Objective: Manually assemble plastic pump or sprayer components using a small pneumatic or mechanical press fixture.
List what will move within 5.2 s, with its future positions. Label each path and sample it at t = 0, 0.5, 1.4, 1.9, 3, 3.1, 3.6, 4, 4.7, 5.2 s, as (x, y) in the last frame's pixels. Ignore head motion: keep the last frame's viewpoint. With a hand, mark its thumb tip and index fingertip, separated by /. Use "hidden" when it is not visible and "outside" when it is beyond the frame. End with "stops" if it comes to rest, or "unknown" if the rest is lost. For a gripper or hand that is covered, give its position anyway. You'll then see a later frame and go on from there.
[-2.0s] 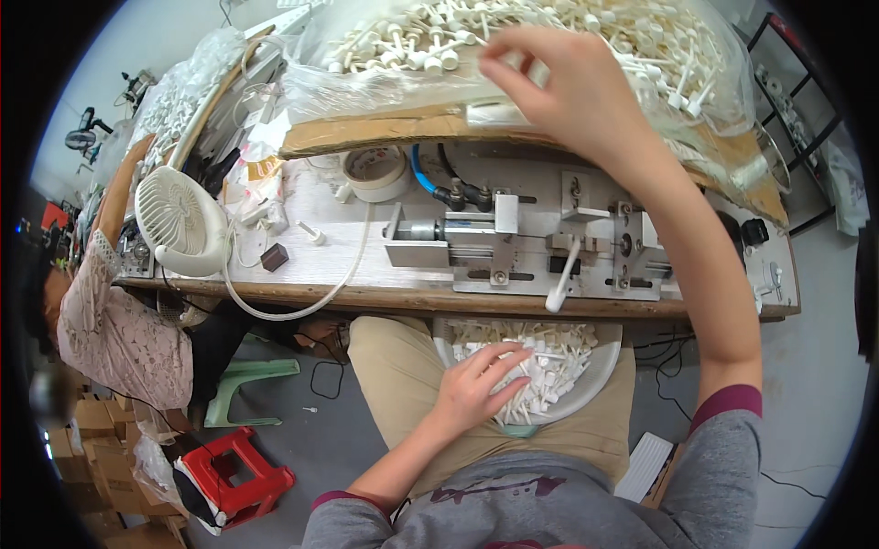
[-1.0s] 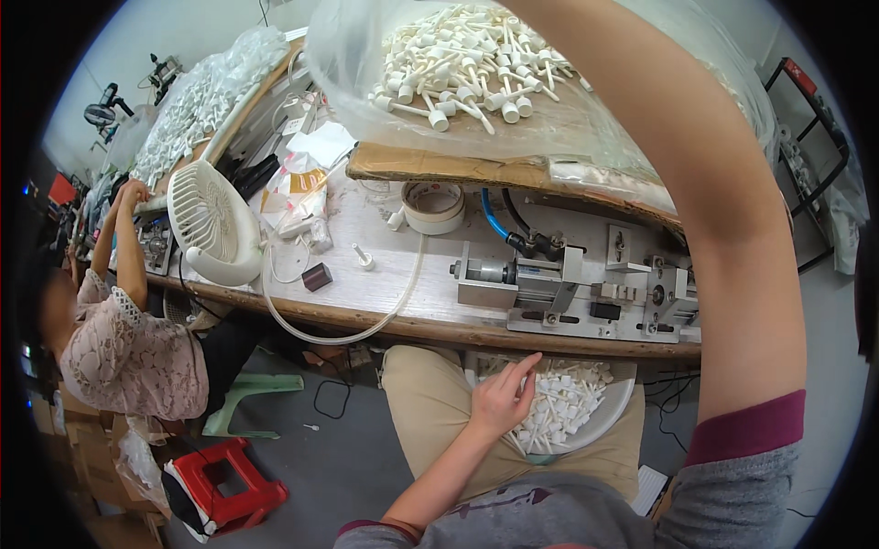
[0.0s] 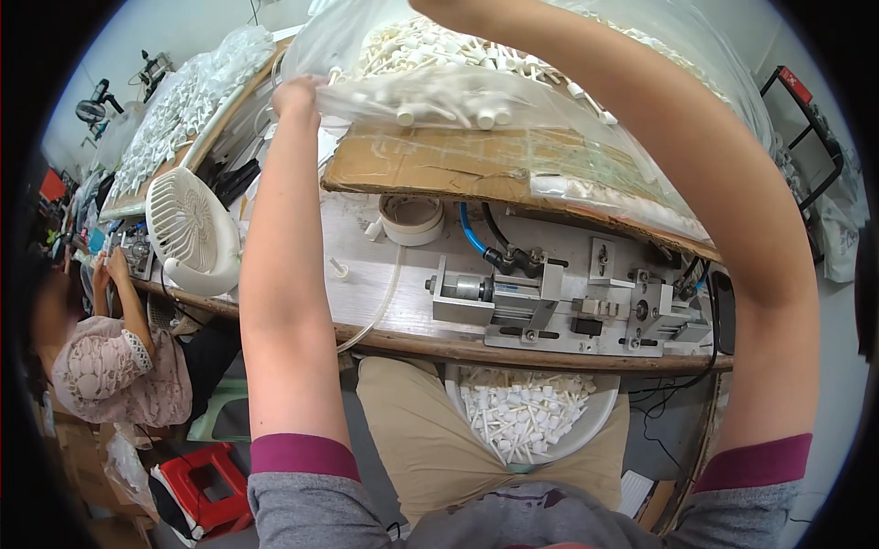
large clear plastic bag of white parts: (508, 75) (568, 80) (532, 63) (522, 63) (570, 55) (548, 54) (571, 65) (571, 66) (567, 65) (590, 65)
left hand: (302, 78)/(307, 73) outside (508, 89)/(510, 78) (521, 96)/(521, 83) (544, 92)/(543, 63) (528, 97)/(530, 60) (513, 88)/(505, 57) (495, 88)/(495, 76) (376, 50)/(386, 38) (357, 22)/(376, 15)
right hand: outside outside outside (397, 12)/outside outside outside outside outside outside (395, 92)/(390, 61)

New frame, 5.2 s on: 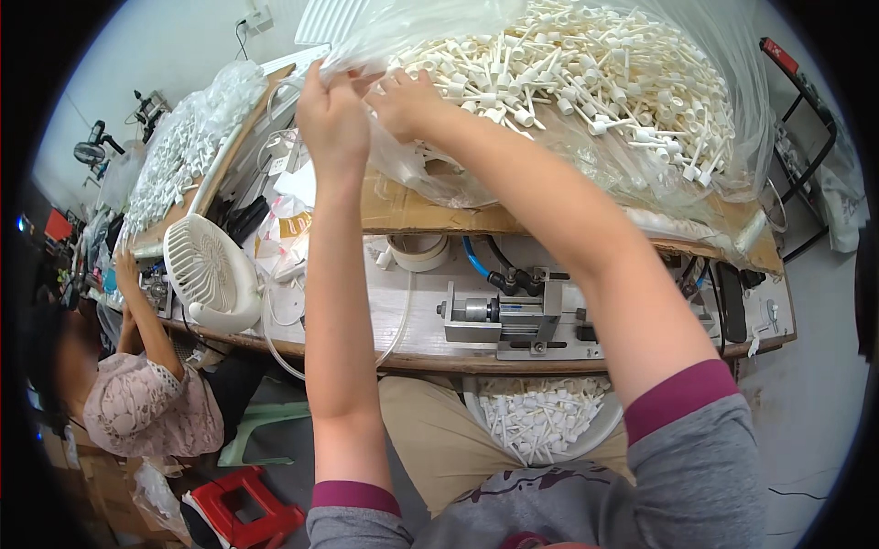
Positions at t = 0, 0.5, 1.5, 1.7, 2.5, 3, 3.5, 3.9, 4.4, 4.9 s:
large clear plastic bag of white parts: (549, 82) (535, 87) (596, 123) stops
round basin of white parts: (543, 416) (543, 416) (543, 416) (543, 416) (539, 408) (539, 409) (573, 419) stops
white plastic pump nozzle: hidden hidden hidden hidden hidden hidden hidden hidden (535, 173) (563, 195)
left hand: (325, 78)/(341, 67) (286, 110)/(300, 94) (552, 421)/(563, 402) (520, 451)/(526, 440) (452, 381)/(438, 361) (461, 392)/(441, 384) (496, 424)/(498, 406) (545, 271)/(559, 253) (559, 183)/(532, 162) (586, 217)/(585, 185)
right hand: (373, 133)/(363, 102) (486, 150)/(460, 114) (621, 171)/(618, 121) (649, 335)/(655, 324) (525, 454)/(513, 428) (522, 405)/(520, 380) (562, 450)/(564, 423) (645, 323)/(649, 311) (598, 166)/(584, 138) (624, 173)/(624, 154)

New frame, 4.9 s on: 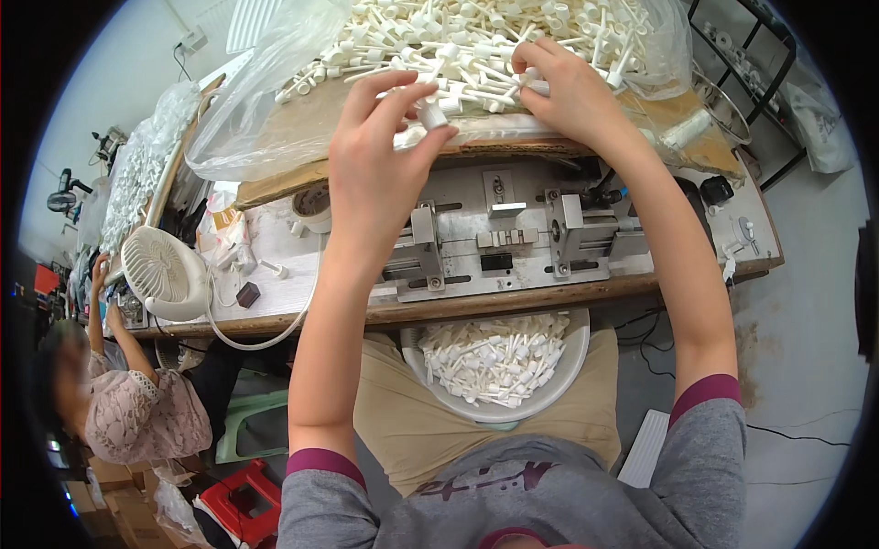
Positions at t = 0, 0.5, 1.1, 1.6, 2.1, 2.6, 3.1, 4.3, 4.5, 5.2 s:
white plastic pump nozzle: (430, 115) (499, 264) (499, 253) (500, 247) hidden hidden hidden hidden hidden hidden
white plastic pump nozzle: hidden hidden (579, 174) (513, 240) (501, 263) (498, 258) (499, 257) hidden hidden hidden
white plastic pump nozzle: hidden hidden (602, 159) (552, 246) (585, 266) (572, 252) (551, 251) (500, 271) hidden hidden
white plastic pump nozzle: hidden hidden hidden hidden hidden hidden hidden (483, 210) (494, 261) (496, 255)
left hand: (453, 129)/(441, 97) (503, 302)/(504, 275) (505, 294)/(504, 271) (528, 298)/(531, 262) (504, 296)/(502, 275) (502, 293)/(501, 269) (503, 293)/(500, 272) (482, 256)/(490, 222) (492, 303)/(502, 274) (503, 296)/(505, 263)
right hand: (526, 88)/(521, 68) (571, 55)/(574, 52) (588, 177)/(589, 159) (530, 274)/(526, 245) (552, 291)/(579, 264) (562, 291)/(573, 258) (550, 285)/(560, 260) (542, 172)/(550, 143) (538, 94)/(547, 71) (578, 142)/(578, 132)

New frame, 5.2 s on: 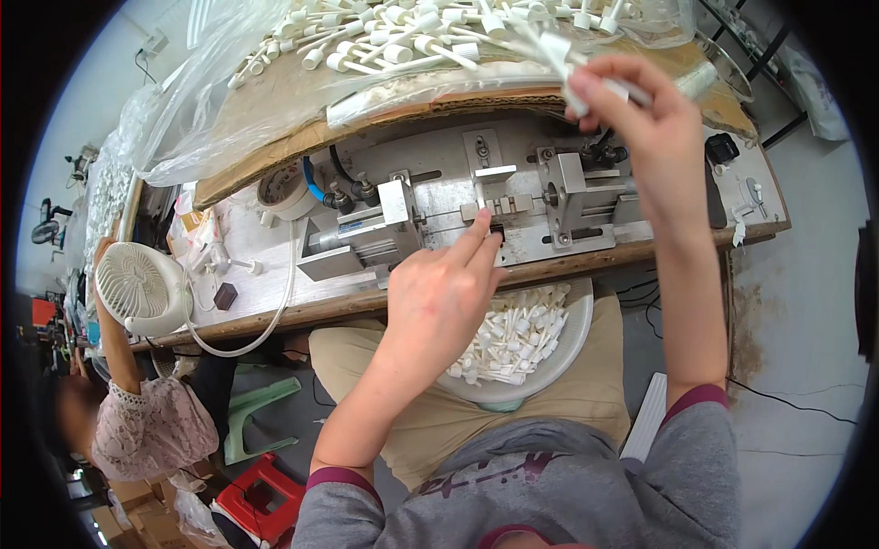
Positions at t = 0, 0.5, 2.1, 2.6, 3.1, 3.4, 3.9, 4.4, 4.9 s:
white plastic pump nozzle: (570, 62) (561, 193) (488, 227) hidden hidden hidden hidden hidden hidden
white plastic pump nozzle: (563, 80) (542, 207) (596, 219) (485, 226) (483, 225) (486, 271) hidden hidden hidden
white plastic pump nozzle: hidden hidden hidden hidden hidden (405, 51) (485, 224) (487, 223) hidden
white plastic pump nozzle: hidden hidden hidden hidden hidden hidden hidden (533, 135) (508, 230)
left hand: (496, 274)/(496, 235) (490, 287)/(494, 252) (499, 268)/(496, 233) (418, 48)/(427, 40) (439, 38)/(432, 28) (407, 76)/(400, 67) (485, 277)/(487, 251) (495, 272)/(494, 241) (438, 38)/(396, 30)
right hand: (576, 89)/(575, 78) (581, 224)/(564, 213) (592, 264)/(598, 218) (508, 274)/(509, 260) (499, 265)/(504, 250) (509, 154)/(517, 127) (476, 64)/(476, 54) (533, 169)/(527, 135) (526, 276)/(525, 253)

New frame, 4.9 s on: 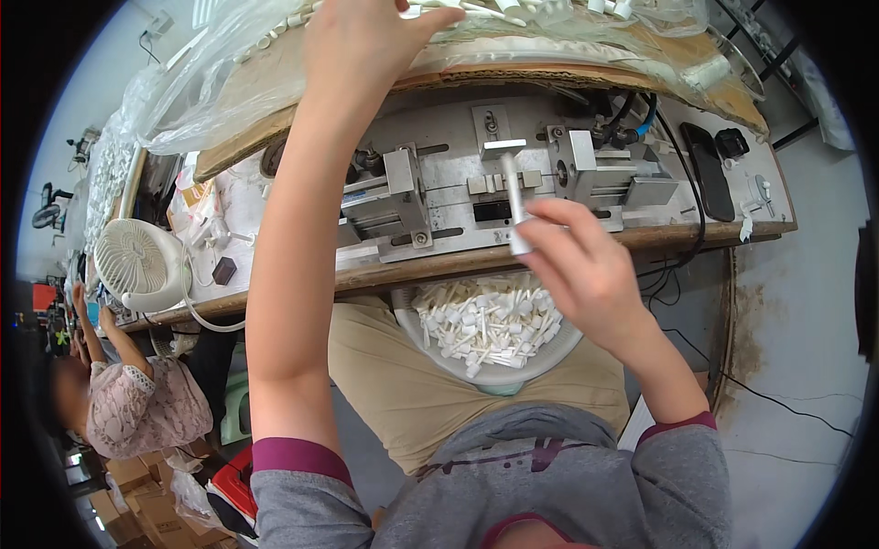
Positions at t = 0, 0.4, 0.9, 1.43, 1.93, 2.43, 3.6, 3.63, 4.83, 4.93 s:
white plastic pump nozzle: (515, 206) (489, 197) (492, 203) hidden hidden hidden hidden hidden hidden hidden
white plastic pump nozzle: hidden hidden (442, 181) (491, 195) (494, 194) (495, 200) hidden hidden hidden hidden
white plastic pump nozzle: hidden hidden hidden hidden hidden (622, 7) (545, 346) (552, 347) (485, 206) (489, 206)
white plastic pump nozzle: hidden hidden hidden hidden hidden hidden (492, 270) (500, 271) (438, 241) (445, 225)
left hand: (448, 14)/(405, 5) (475, 27)/(447, 10) (447, 234)/(448, 190) (493, 249)/(495, 224) (497, 247)/(497, 223) (497, 247)/(500, 220) (460, 313)/(490, 289) (467, 313)/(497, 290) (457, 301)/(439, 249) (455, 289)/(444, 236)
right hand: (531, 254)/(531, 229) (512, 247)/(511, 233) (462, 96)/(485, 70) (409, 35)/outside (480, 10)/outside outside (528, 374)/(539, 367) (535, 373)/(548, 365) (500, 239)/(492, 216) (504, 244)/(497, 221)

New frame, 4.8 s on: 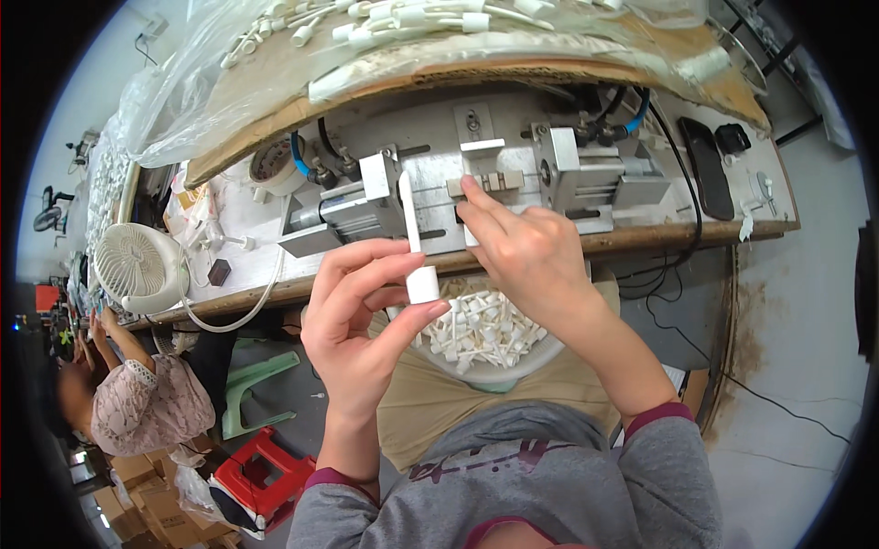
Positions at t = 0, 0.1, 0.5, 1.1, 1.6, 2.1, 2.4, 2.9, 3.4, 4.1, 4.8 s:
white plastic pump nozzle: (415, 244) (422, 229) (453, 208) (477, 196) hidden hidden hidden hidden hidden hidden hidden
white plastic pump nozzle: hidden hidden hidden hidden (516, 180) (558, 145) (546, 186) (470, 200) (470, 211) hidden hidden
white plastic pump nozzle: hidden hidden hidden hidden hidden hidden hidden hidden hidden (521, 60) (472, 200)
left hand: (436, 304)/(414, 253) (434, 292)/(420, 240) (457, 257)/(455, 220) (486, 248)/(481, 222) (468, 247)/(467, 190) (486, 250)/(484, 221) (483, 176)/(468, 145) (414, 9)/outside (459, 242)/(464, 198) (477, 244)/(475, 212) (381, 43)/(376, 28)
right hand: (486, 239)/(477, 216) (489, 244)/(482, 221) (468, 74)/(465, 45) outside (539, 183)/(506, 158) (537, 186)/(546, 131) (531, 236)/(547, 203) (488, 240)/(489, 236) (493, 78)/(494, 41) (535, 110)/(525, 65) (497, 250)/(494, 238)

